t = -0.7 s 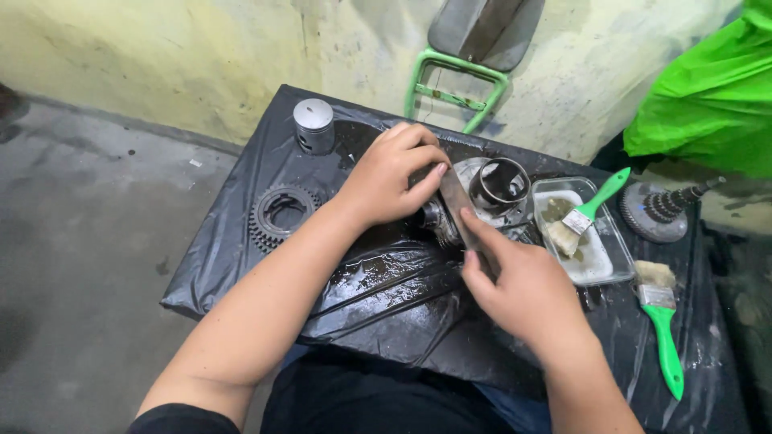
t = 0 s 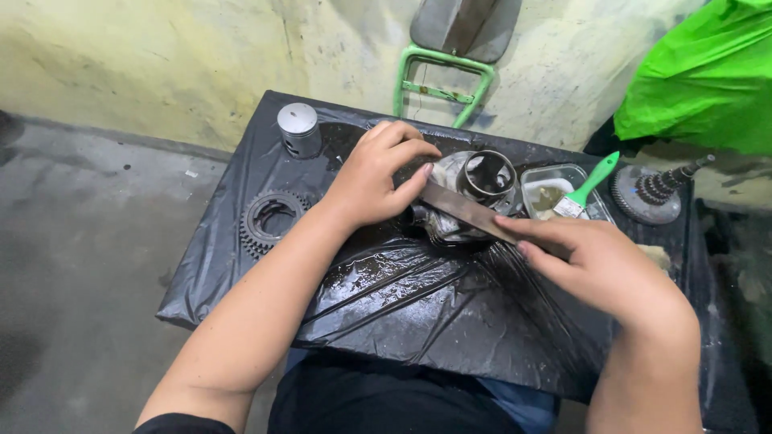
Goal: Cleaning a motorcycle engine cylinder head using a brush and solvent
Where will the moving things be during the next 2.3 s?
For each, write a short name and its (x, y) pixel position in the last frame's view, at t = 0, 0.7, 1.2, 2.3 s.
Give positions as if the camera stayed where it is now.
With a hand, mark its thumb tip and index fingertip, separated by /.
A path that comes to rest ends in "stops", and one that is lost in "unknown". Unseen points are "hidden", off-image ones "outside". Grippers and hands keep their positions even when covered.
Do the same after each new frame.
flat metal file: (482, 218) (499, 215) (471, 220) (492, 232)
right hand: (522, 249)/(499, 224) (524, 221)/(543, 206) (495, 214)/(522, 203) (511, 223)/(528, 200)

